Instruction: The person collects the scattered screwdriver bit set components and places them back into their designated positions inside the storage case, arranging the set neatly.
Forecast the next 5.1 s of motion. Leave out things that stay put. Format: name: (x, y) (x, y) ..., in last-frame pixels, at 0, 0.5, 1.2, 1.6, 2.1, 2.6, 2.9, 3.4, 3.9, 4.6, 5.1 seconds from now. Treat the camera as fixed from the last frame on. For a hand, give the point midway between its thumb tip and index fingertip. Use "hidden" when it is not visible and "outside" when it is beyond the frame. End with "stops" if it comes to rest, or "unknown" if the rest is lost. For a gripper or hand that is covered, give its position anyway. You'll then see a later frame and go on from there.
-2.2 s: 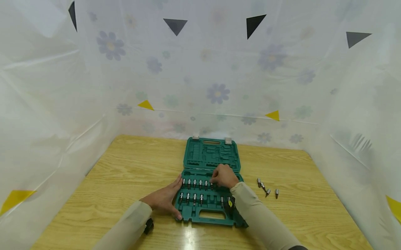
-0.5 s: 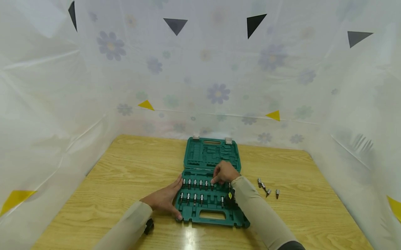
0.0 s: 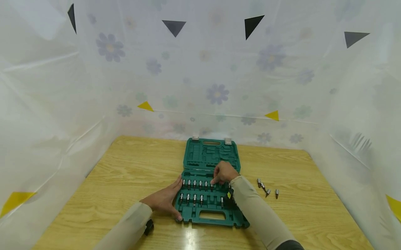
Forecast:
right hand: (214, 182) (215, 182) (214, 181) (215, 181) (216, 177) (236, 171) (251, 172) (271, 181) (282, 192) (279, 195) (281, 195)

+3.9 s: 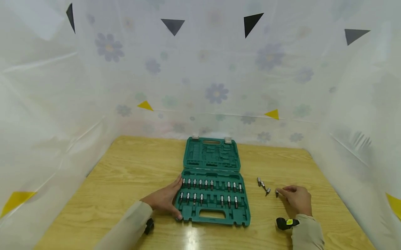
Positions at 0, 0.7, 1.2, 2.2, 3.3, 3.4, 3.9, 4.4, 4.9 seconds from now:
small silver bit socket: (277, 193) (277, 191) (278, 191) (280, 190) (269, 178) (267, 177) (256, 173) (246, 171) (237, 171)
right hand: (283, 191) (280, 194) (281, 194) (282, 191) (270, 179) (268, 178) (257, 173) (247, 172) (239, 172)

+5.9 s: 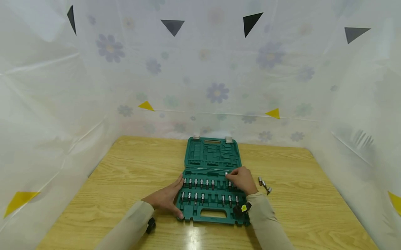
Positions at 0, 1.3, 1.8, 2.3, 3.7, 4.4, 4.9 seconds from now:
small silver bit socket: (226, 175) (218, 183) stops
right hand: (229, 179) (223, 186) (222, 186) (223, 185) (221, 181) stops

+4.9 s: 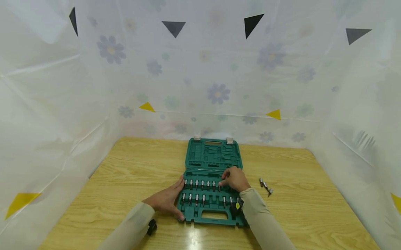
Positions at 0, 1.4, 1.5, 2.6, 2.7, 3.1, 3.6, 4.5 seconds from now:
right hand: (222, 182) (226, 178) (227, 178) (260, 178) (263, 179) (271, 184) (274, 190) (273, 195)

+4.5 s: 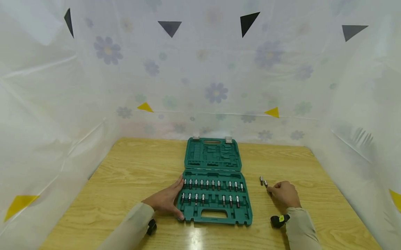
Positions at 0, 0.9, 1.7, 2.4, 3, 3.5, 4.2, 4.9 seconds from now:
small silver bit socket: (270, 192) (271, 187) (255, 180) (238, 177) (228, 183) (224, 184) stops
right hand: (272, 193) (272, 186) (256, 178) (241, 177) (233, 183) (229, 184) stops

